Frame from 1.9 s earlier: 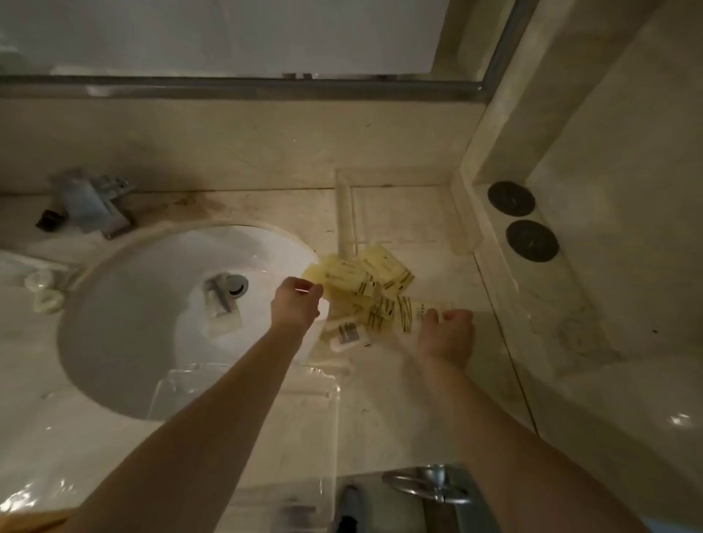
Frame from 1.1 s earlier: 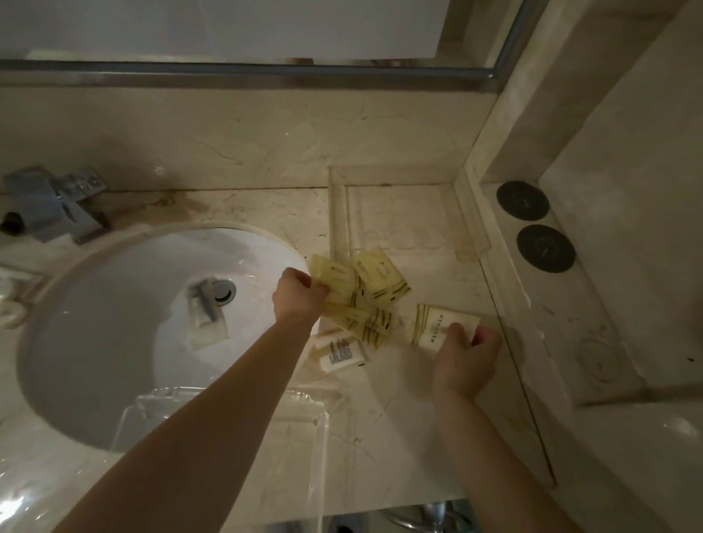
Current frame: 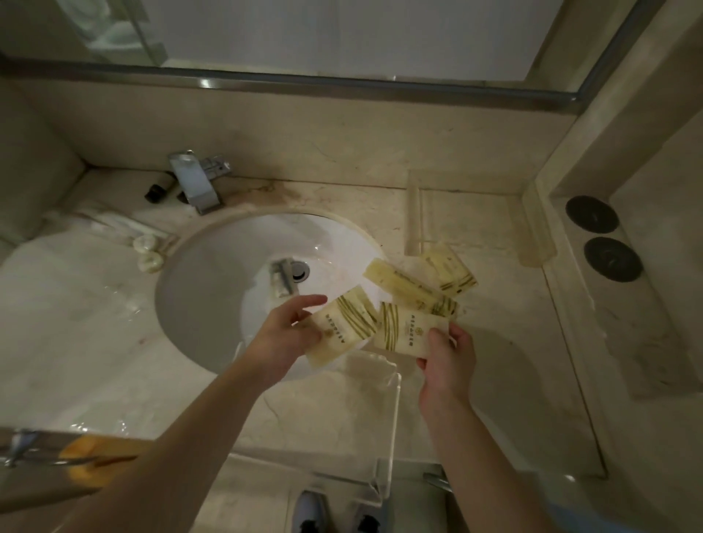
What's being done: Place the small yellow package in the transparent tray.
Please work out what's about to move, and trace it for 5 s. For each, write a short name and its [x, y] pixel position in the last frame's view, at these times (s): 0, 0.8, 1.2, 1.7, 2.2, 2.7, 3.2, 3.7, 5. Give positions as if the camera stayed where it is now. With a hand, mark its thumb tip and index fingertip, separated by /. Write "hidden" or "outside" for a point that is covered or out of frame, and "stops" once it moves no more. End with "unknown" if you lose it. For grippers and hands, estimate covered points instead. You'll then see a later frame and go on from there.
small yellow striped packet: [411, 331] [318, 356] [309, 388] [308, 398] [282, 396] [275, 397] [341, 416] [324, 442] hidden
small yellow striped packet: [342, 325] [282, 392] [294, 432] [284, 441] [265, 441] [258, 443] [293, 420] [287, 436] hidden
left hand: [318, 338]/[329, 307] [303, 417]/[297, 389] [253, 421]/[259, 397] [240, 417]/[245, 413] [222, 418]/[219, 394] [223, 420]/[214, 392] [275, 451]/[281, 406] [283, 445]/[285, 396] [381, 274]/[366, 269]
right hand: [431, 332]/[440, 319] [320, 373]/[322, 353] [318, 401]/[319, 382] [304, 416]/[305, 393] [283, 410]/[280, 397] [275, 405]/[273, 397] [342, 406]/[338, 405] [330, 446]/[332, 409] [445, 284]/[450, 257]

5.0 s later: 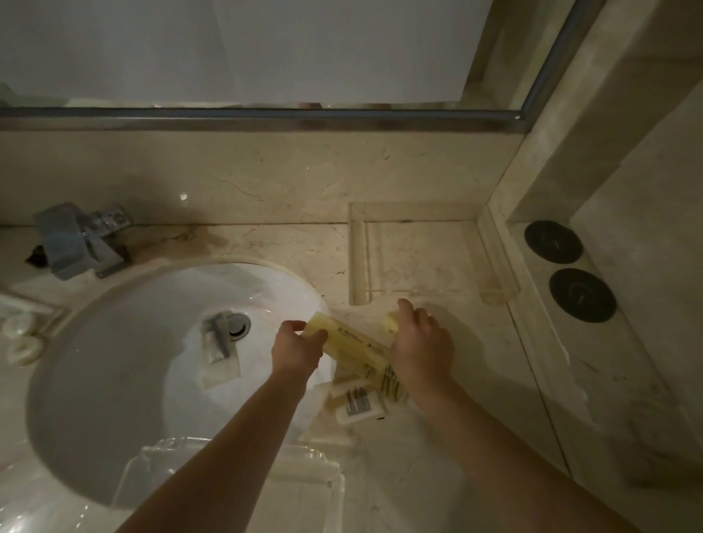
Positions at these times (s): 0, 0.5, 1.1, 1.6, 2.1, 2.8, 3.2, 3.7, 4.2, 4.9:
small yellow striped packet: [393, 322] [397, 335] [348, 411] outside outside outside stops
long yellow striped packet: [354, 346] [337, 351] [311, 386] [322, 393] [313, 395] [324, 406] [267, 455] [260, 427] [227, 472] [206, 482]
long yellow striped packet: [366, 368] [347, 368] [307, 400] [323, 410] [314, 411] [327, 417] [256, 483] [193, 522] outside outside
left hand: [322, 333]/[307, 326] [300, 349]/[299, 331] [290, 388]/[283, 382] [270, 401]/[269, 399] [268, 406]/[265, 405] [296, 512]/[289, 483] [239, 419]/[233, 405] [133, 486]/[141, 478] [133, 502]/[159, 477] [144, 529]/[169, 507]
right hand: [399, 338]/[401, 305] [408, 317]/[387, 316] [352, 417]/[358, 369] outside/[268, 513] outside [311, 410]/[311, 398] [243, 452]/[234, 439] [244, 417]/[255, 434] [226, 487]/[216, 469] [222, 513]/[211, 466]

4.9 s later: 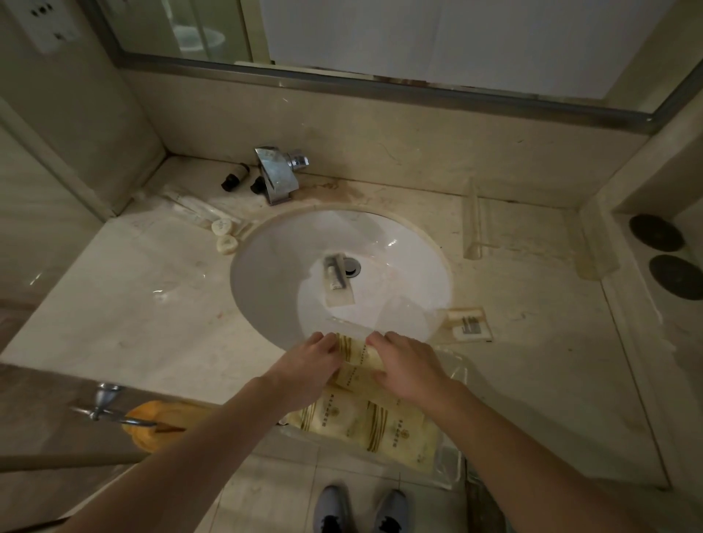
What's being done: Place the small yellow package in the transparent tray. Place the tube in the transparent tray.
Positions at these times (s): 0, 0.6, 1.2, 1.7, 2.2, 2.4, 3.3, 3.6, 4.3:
long yellow striped packet: [360, 353] [371, 363] [361, 358] [372, 361] stops
long yellow striped packet: [360, 382] [369, 385] [361, 381] [377, 383] stops
small white item in clear wrapper: [468, 326] [468, 326] [468, 326] [455, 327] [442, 333] [440, 336] [413, 278] [414, 282] [354, 367]
grey razor in clear wrapper: [337, 278] [337, 278] [337, 278] [337, 278] [337, 278] [337, 278] [337, 263] [345, 270] [350, 256]
left hand: [327, 367]/[338, 361] [348, 373]/[349, 357] [346, 366]/[352, 353] [378, 311]/[382, 306] [352, 295]/[358, 295] [346, 287]/[351, 287] [352, 290]/[326, 275] [343, 289]/[325, 281] [319, 277]/[328, 271]
right hand: [378, 371]/[369, 340] [389, 394]/[396, 380] [387, 398]/[376, 372] [473, 327]/[465, 315] [458, 329]/[440, 302] [456, 325]/[447, 319] [434, 272]/[430, 271] [426, 277]/[428, 267] [376, 351]/[365, 344]

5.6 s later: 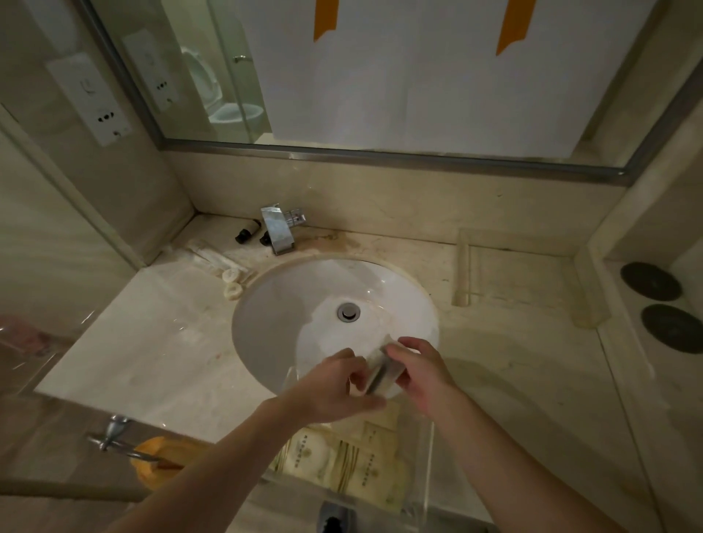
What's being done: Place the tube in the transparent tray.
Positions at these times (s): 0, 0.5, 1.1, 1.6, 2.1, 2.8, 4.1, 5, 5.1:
grey razor in clear wrapper: [381, 373] [360, 383] [342, 404] hidden hidden hidden hidden [363, 410] [363, 410]
long white tube packet: [203, 262] [203, 262] [203, 262] [203, 262] [188, 256] [173, 245] [341, 374] [342, 463] [348, 466]
long white tube packet: [221, 258] [221, 258] [221, 258] [221, 258] [212, 254] [189, 222] [366, 411] [352, 438] [355, 440]
left hand: [380, 398]/[361, 384] [352, 390]/[338, 379] [269, 346]/[268, 347] [195, 285]/[199, 287] [210, 263]/[208, 273] [191, 267]/[192, 255] [309, 420]/[307, 404] [310, 447]/[313, 450] [314, 448]/[327, 449]
right hand: [382, 347]/[393, 341] [360, 374]/[360, 363] [353, 388]/[354, 381] [256, 276]/[256, 279] [235, 263]/[241, 264] [209, 252]/[199, 244] [395, 397]/[390, 398] [404, 428]/[406, 434] [400, 429]/[407, 427]

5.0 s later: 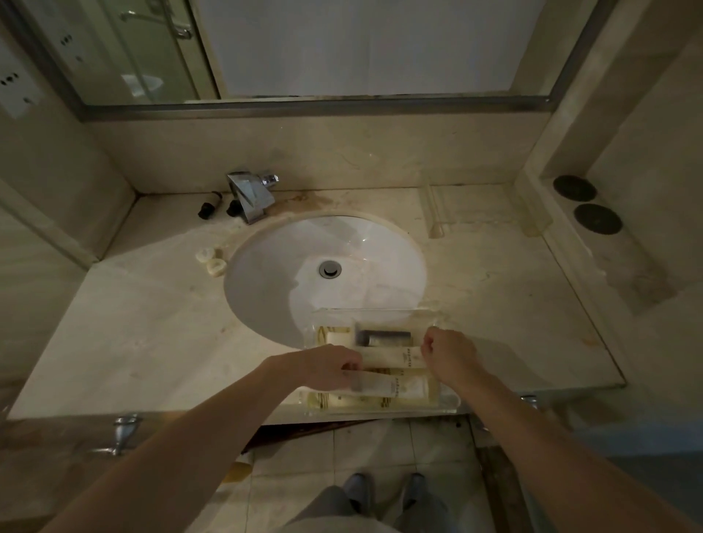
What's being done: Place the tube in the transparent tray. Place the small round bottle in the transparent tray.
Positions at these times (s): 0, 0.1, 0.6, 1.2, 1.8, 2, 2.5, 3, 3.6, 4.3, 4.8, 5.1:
long white tube packet: [379, 385] [385, 385] [379, 373] [354, 362] stops
long white tube packet: [387, 358] [390, 359] [385, 358] [368, 357] hidden hidden hidden hidden [342, 319] stops
small round white container: [205, 255] [205, 255] [205, 255] [205, 255] [205, 255] [205, 255] [206, 258] [230, 247] [322, 260] [339, 307] [335, 332] [339, 331]
small round white container: [216, 267] [216, 267] [216, 267] [216, 267] [216, 267] [216, 267] [226, 262] [256, 242] [348, 253] [390, 295] [380, 320] [366, 326]
left hand: [351, 377]/[352, 381] [354, 377]/[365, 376] [361, 365]/[356, 353] [329, 344]/[330, 340] [191, 273]/[189, 268] [197, 263]/[192, 252] [204, 260]/[197, 251] [234, 255]/[233, 241] [323, 274]/[330, 252] [341, 325]/[347, 300] [326, 326]/[345, 327] [332, 335]/[341, 327]
right hand: [424, 342]/[425, 347] [421, 343]/[425, 341] [395, 366]/[406, 346] [402, 349]/[412, 356] [262, 267]/[266, 270] [217, 260]/[228, 256] [222, 267]/[227, 259] [256, 254]/[254, 235] [344, 264]/[347, 246] [383, 306]/[387, 285] [375, 332]/[378, 315] [360, 338]/[362, 319]

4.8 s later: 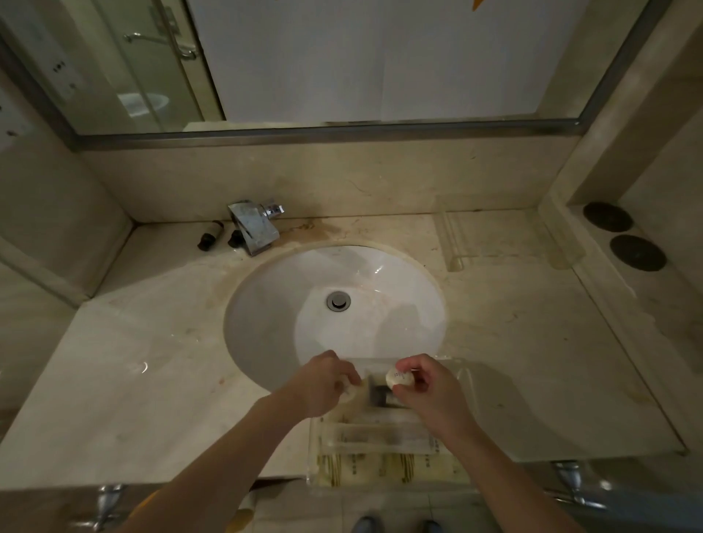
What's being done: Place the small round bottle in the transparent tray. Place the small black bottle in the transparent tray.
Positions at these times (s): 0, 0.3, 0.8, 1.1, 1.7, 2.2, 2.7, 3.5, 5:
small round white container: [347, 390] [352, 389] [331, 393] [333, 389] [332, 389] [332, 389] hidden hidden hidden
small round white container: [400, 379] [383, 384] [360, 391] [361, 389] [358, 387] [358, 387] hidden hidden hidden
small black bottle with pale label: [210, 235] [210, 235] [210, 235] [210, 235] [210, 235] [210, 235] [210, 235] [188, 230] [350, 397]
small black bottle with pale label: [236, 237] [236, 237] [236, 237] [236, 237] [236, 237] [236, 237] [236, 237] [203, 244] [403, 399]
left hand: [337, 382]/[358, 381] [343, 392]/[353, 380] [339, 399]/[328, 371] [346, 398]/[331, 372] [327, 373]/[304, 349] [224, 342]/[213, 341] [185, 260]/[177, 259] [187, 233]/[178, 232] [362, 401]/[368, 356]
right hand: [393, 391]/[397, 371] [375, 398]/[378, 375] [358, 404]/[357, 391] [357, 402]/[360, 386] [372, 367]/[380, 372] [313, 331]/[312, 333] [210, 266]/[207, 245] [218, 262]/[207, 251] [425, 400]/[412, 391]

